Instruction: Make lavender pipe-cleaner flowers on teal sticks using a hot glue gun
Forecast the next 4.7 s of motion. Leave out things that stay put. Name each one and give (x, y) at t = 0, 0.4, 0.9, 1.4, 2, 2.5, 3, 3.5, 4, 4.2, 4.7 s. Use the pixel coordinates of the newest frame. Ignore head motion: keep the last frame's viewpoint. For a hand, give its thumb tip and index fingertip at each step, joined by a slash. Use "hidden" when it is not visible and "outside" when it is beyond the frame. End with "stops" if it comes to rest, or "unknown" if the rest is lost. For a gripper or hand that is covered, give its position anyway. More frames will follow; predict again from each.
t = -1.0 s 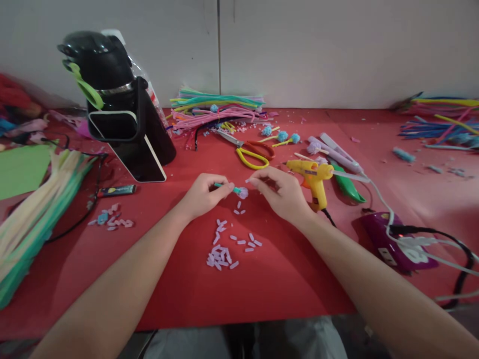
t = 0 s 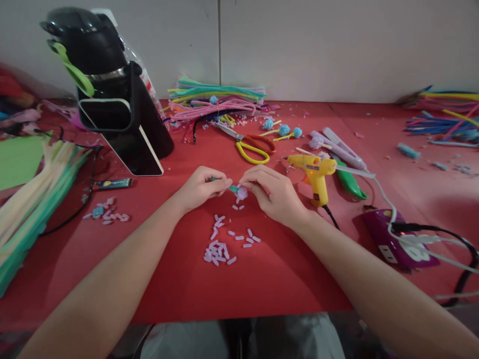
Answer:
lavender flower on teal stick: (236, 189) (236, 188) (239, 182) (241, 184) (241, 185) (238, 176) (239, 177) (233, 177) stops
yellow hot glue gun: (315, 171) (315, 171) (315, 171) (315, 171) (315, 171) (315, 171) (331, 183) (284, 182) (280, 183) stops
left hand: (188, 175)/(168, 190) (187, 173)/(171, 189) (188, 172)/(179, 185) (190, 174)/(181, 186) (193, 177)/(183, 187) (184, 165)/(178, 181) (184, 164)/(176, 180) (178, 161)/(167, 177) stops
right hand: (201, 176)/(193, 183) (205, 176)/(194, 182) (198, 168)/(203, 175) (195, 173)/(207, 176) (198, 178)/(209, 176) (230, 176)/(240, 187) (265, 189)/(288, 202) (215, 180)/(219, 191) (215, 180)/(224, 194) stops

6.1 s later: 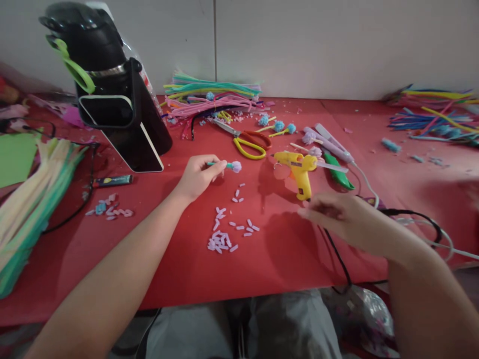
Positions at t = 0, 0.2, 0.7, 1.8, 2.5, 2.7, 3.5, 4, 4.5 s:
lavender flower on teal stick: (231, 166) (229, 164) (226, 164) (226, 164) (227, 178) (228, 181) (230, 177) stops
short lavender pipe-cleaner piece: (237, 193) (237, 193) (236, 184) (241, 173) (236, 172) (232, 175) hidden hidden hidden
left hand: (179, 155)/(172, 169) (178, 155)/(172, 169) (177, 155)/(171, 170) (178, 155)/(172, 169) (183, 163)/(167, 178) (185, 166)/(168, 181) (187, 166)/(172, 179) (190, 165)/(179, 178) (189, 165)/(180, 177)

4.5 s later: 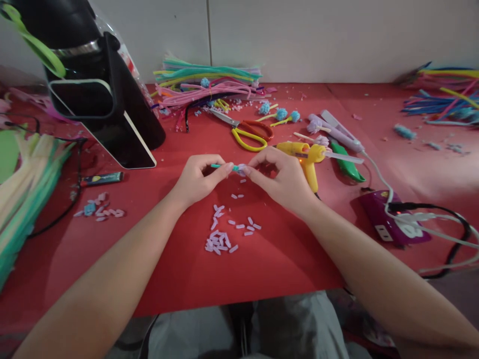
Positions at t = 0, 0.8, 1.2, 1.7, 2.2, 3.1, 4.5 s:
yellow hot glue gun: (305, 156) (305, 156) (305, 156) (305, 156) (305, 156) (301, 157) (283, 172)
left hand: (188, 160)/(178, 173) (189, 162)/(181, 172) (191, 163)/(182, 173) (191, 160)/(181, 172) (188, 160)/(178, 173) (175, 150)/(166, 167) (177, 152)/(167, 170)
right hand: (195, 161)/(203, 167) (193, 165)/(197, 162) (192, 166)/(195, 166) (198, 162)/(196, 169) (192, 166)/(193, 169) (228, 159)/(235, 161) (212, 176)/(209, 174)

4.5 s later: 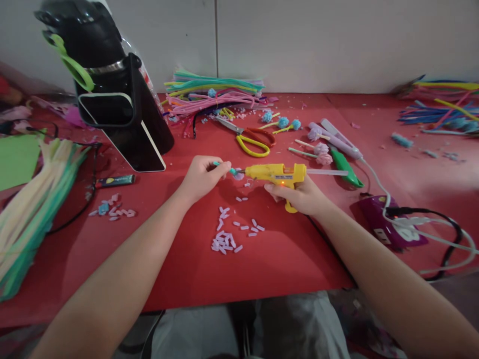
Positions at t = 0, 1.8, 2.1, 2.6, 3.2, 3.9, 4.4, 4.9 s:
lavender flower on teal stick: (234, 173) (237, 167) (233, 165) stops
yellow hot glue gun: (282, 177) (312, 165) stops
short lavender pipe-cleaner piece: hidden hidden (223, 215) (231, 207) (251, 175) (252, 169) (254, 173) (251, 171)
right hand: (216, 180)/(213, 178) (256, 212)/(268, 217) (179, 213)/(179, 214) (190, 205)/(194, 206) (205, 168)/(202, 167) (203, 164)/(204, 157) (205, 166)/(214, 166) (205, 161)/(208, 164)

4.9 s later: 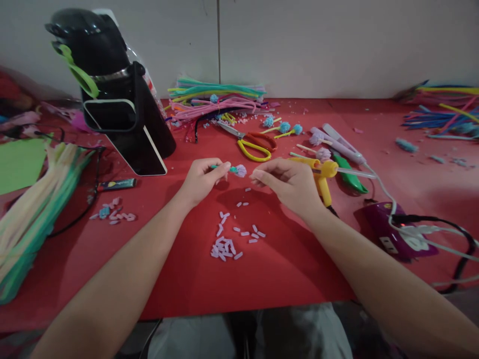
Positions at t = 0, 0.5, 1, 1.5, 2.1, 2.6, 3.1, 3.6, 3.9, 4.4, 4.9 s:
lavender flower on teal stick: (236, 170) (236, 174) (236, 193) (234, 193) (233, 191) (239, 174) (244, 179) (244, 179) (245, 179) (243, 177) (237, 170)
short lavender pipe-cleaner piece: (252, 177) (249, 179) (244, 186) (239, 192) (239, 190) hidden hidden hidden hidden hidden hidden
left hand: (184, 158)/(175, 173) (187, 161)/(176, 178) (193, 174)/(170, 190) (194, 176)/(167, 186) (190, 172)/(165, 183) (189, 162)/(176, 180) (194, 171)/(182, 185) (194, 172)/(183, 187) (195, 172)/(182, 188) (192, 167)/(181, 185) (183, 155)/(176, 175)
right hand: (206, 167)/(209, 169) (204, 171)/(206, 173) (207, 176)/(202, 181) (203, 182)/(194, 188) (206, 181)/(196, 188) (211, 172)/(206, 164) (202, 170)/(207, 164) (202, 169)/(208, 163) (201, 170)/(207, 163) (211, 163)/(210, 162) (256, 206)/(290, 222)

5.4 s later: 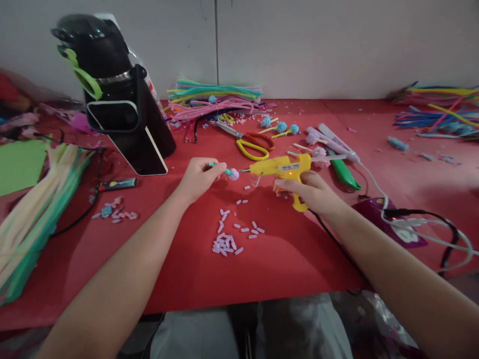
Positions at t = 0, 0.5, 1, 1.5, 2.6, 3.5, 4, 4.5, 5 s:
lavender flower on teal stick: (229, 173) (226, 173) (226, 174) (225, 172) (225, 172) (225, 171) (227, 171) (228, 178) (231, 192)
yellow hot glue gun: (287, 172) (270, 172) (270, 173) (276, 171) (296, 168) stops
short lavender pipe-cleaner piece: hidden hidden hidden hidden hidden (237, 215) (240, 196) (243, 185) (239, 188)
left hand: (178, 158)/(165, 173) (177, 161)/(163, 174) (178, 160)/(163, 173) (176, 158)/(162, 173) (180, 160)/(166, 175) (180, 159)/(166, 175) (180, 158)/(166, 175) (183, 164)/(165, 179) (191, 177)/(167, 185)
right hand: (226, 172)/(231, 183) (217, 179)/(225, 190) (216, 179)/(229, 190) (224, 175)/(232, 182) (184, 249)/(185, 245) (197, 213)/(197, 213) (198, 193)/(195, 193) (203, 179)/(204, 180) (202, 181)/(201, 186)

